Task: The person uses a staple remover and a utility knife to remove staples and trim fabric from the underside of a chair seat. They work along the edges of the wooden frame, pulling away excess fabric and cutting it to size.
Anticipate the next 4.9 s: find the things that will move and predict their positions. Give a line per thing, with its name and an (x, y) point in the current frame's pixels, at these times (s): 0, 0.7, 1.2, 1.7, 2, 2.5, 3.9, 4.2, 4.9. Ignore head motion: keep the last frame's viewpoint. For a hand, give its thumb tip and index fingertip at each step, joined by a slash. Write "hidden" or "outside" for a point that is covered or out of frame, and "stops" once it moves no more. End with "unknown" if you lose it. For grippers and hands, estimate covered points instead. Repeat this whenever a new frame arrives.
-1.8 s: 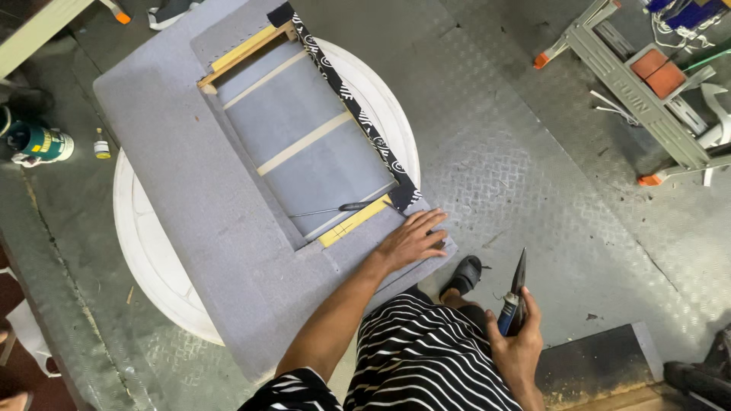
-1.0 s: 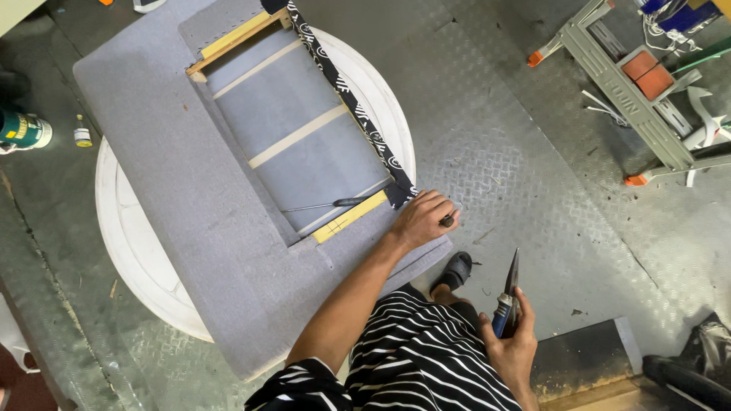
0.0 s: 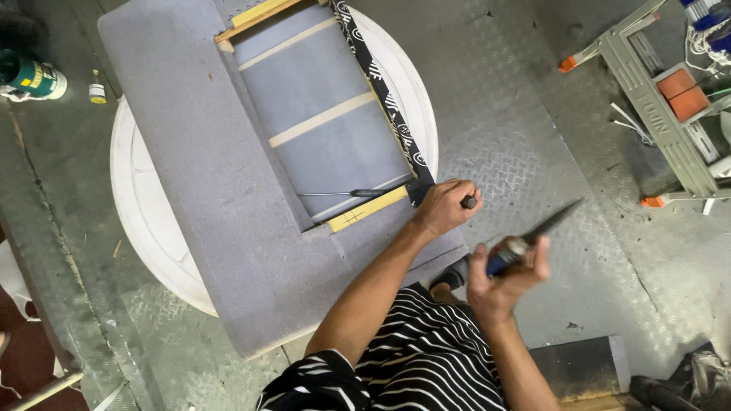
blue-handled long-nose pliers: (516, 248) (514, 285) (531, 261) (485, 249) (505, 274) (528, 289) (534, 301) (535, 301) (558, 315)
small brown-handled screwdriver: (459, 201) (458, 217) (463, 215) (460, 218) (458, 219) (467, 211) (331, 156) stops
long black-handled screwdriver: (351, 193) (351, 193) (351, 193) (351, 193) (351, 193) (351, 193) (351, 193) (345, 170) (490, 219)
left hand: (478, 195)/(466, 197) (472, 224)/(468, 223) (477, 220)/(470, 218) (472, 228)/(469, 221) (478, 237)/(478, 220) (491, 224)/(487, 218) (351, 192)/(362, 187) (345, 173)/(351, 162) (514, 216)/(501, 221)
right hand: (485, 240)/(545, 235) (488, 303)/(530, 273) (492, 262)/(551, 244) (462, 265)/(501, 236) (478, 286)/(517, 263) (498, 299)/(543, 281) (505, 313)/(549, 292) (505, 313)/(549, 293) (523, 325)/(572, 309)

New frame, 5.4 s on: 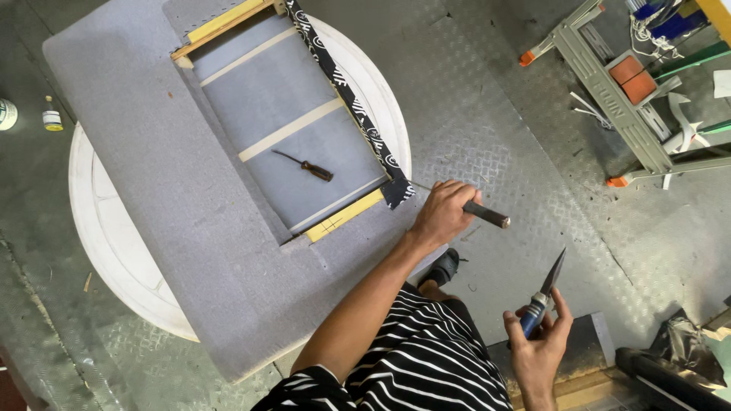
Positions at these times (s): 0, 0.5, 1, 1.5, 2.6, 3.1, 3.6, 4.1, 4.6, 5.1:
blue-handled long-nose pliers: (540, 301) (536, 266) (532, 270) (532, 269) (535, 245) (547, 286) (547, 299) (551, 294) (549, 293) (598, 288)
long black-handled screwdriver: (461, 204) (459, 203) (456, 201) (457, 195) (474, 212) (457, 215) (473, 210) (479, 222) (479, 224) (471, 207)
left hand: (481, 197)/(470, 209) (480, 191)/(472, 200) (480, 191)/(471, 199) (480, 184)/(468, 198) (486, 213)/(482, 210) (465, 219)/(465, 221) (484, 219)/(482, 215) (498, 233)/(496, 230) (501, 231)/(496, 232) (495, 198)/(483, 211)
right hand: (509, 313)/(556, 291) (500, 284)/(556, 249) (499, 289)/(551, 255) (498, 288)/(550, 254) (504, 265)/(554, 229) (515, 301)/(564, 273) (517, 314)/(564, 289) (519, 309)/(570, 283) (516, 309)/(566, 282) (550, 291)/(622, 274)

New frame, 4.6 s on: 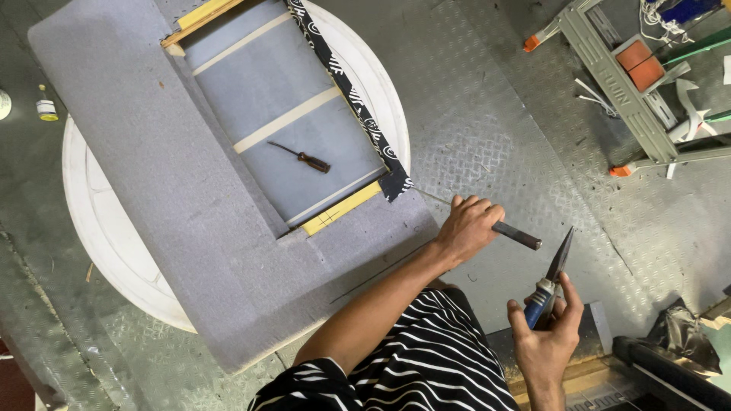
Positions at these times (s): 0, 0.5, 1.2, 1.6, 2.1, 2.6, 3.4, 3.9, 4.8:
blue-handled long-nose pliers: (547, 288) (597, 285) (617, 281) (583, 286) (582, 287) (577, 287) (547, 272) (526, 262) (547, 318)
long black-handled screwdriver: (477, 218) (469, 201) (464, 206) (464, 214) (464, 218) (466, 216) (469, 214) (473, 213) (483, 225)
left hand: (500, 224)/(495, 225) (495, 191)/(482, 204) (489, 197)/(478, 210) (490, 209)/(477, 219) (491, 214)/(478, 222) (493, 211)/(479, 222) (493, 207)/(482, 216) (496, 215)/(489, 217) (491, 229)/(496, 227)
right hand: (514, 303)/(565, 277) (548, 288)/(622, 272) (547, 283)/(651, 274) (529, 295)/(614, 276) (529, 295)/(615, 276) (525, 297)/(608, 276) (505, 282)/(565, 250) (499, 287)/(548, 246) (516, 332)/(562, 305)

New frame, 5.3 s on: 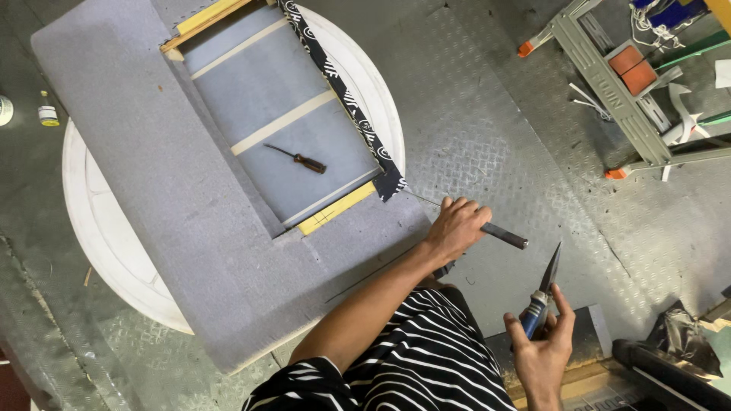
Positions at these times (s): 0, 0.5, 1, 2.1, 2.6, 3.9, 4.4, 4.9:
blue-handled long-nose pliers: (539, 300) (612, 299) (509, 259) (542, 311) (532, 299) (554, 307) (548, 318) (541, 308)
long black-handled screwdriver: (468, 219) (454, 205) (459, 215) (476, 217) (461, 227) (445, 215) (451, 223) (456, 227)
left hand: (483, 225)/(478, 228) (477, 195)/(465, 205) (482, 212)/(475, 213) (492, 231)/(491, 226) (475, 236)/(474, 236) (463, 231)/(456, 225) (466, 232)/(467, 228) (475, 240)/(469, 237)
right hand: (510, 318)/(557, 290) (545, 288)/(638, 286) (486, 281)/(527, 240) (506, 330)/(556, 302) (500, 319)/(549, 288) (516, 327)/(572, 300) (513, 336)/(563, 308) (508, 328)/(558, 296)

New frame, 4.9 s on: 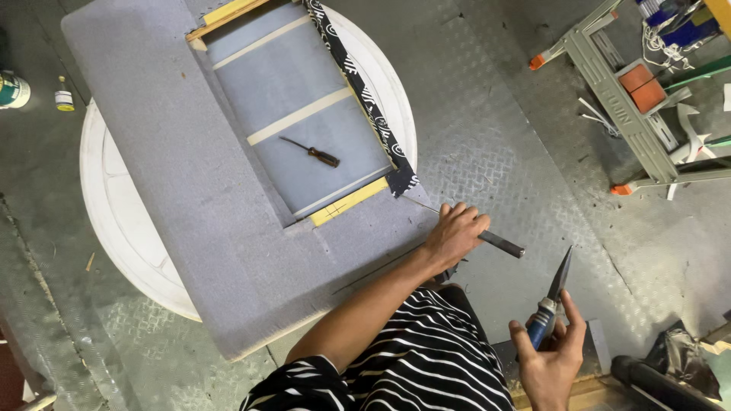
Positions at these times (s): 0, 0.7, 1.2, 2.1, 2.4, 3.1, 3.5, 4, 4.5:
blue-handled long-nose pliers: (548, 306) (506, 259) (526, 270) (552, 302) (552, 287) (541, 291) stops
long black-handled screwdriver: (465, 225) (454, 210) (461, 214) (470, 219) (470, 218) (467, 223) (460, 230) stops
left hand: (483, 238)/(478, 235) (477, 218)/(473, 208) (481, 225)/(477, 220) (487, 227)/(487, 219) (486, 225)/(486, 218) (482, 228)/(481, 227) (469, 236)/(476, 233) stops
right hand: (514, 324)/(566, 296) (501, 286)/(554, 252) (499, 285)/(550, 249) (522, 322)/(569, 292) (522, 307)/(567, 275) (514, 311)/(558, 280) stops

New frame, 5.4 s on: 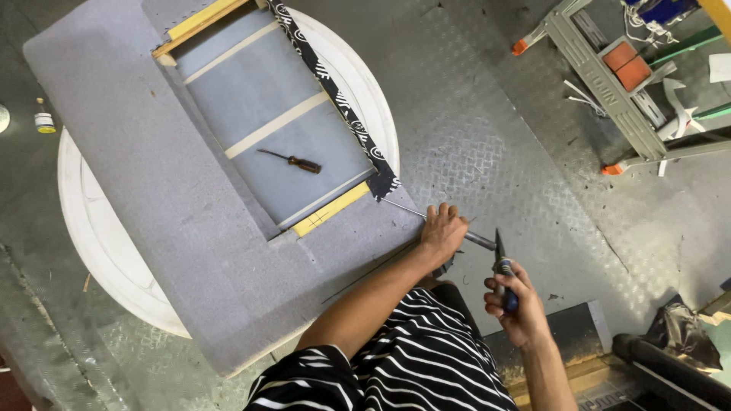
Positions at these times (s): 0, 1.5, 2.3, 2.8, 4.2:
blue-handled long-nose pliers: (503, 268) (511, 319) (549, 197) (541, 132) (445, 195)
long black-handled screwdriver: (443, 225) (451, 211) (451, 172) (417, 151) (359, 236)
left hand: (458, 229)/(461, 225) (461, 214)/(466, 214) (453, 171)/(449, 165) (424, 145)/(420, 142) (380, 202)/(370, 223)
right hand: (507, 276)/(515, 262) (507, 324)/(508, 320) (548, 209)/(549, 191) (544, 148)/(538, 126) (455, 213)/(447, 207)

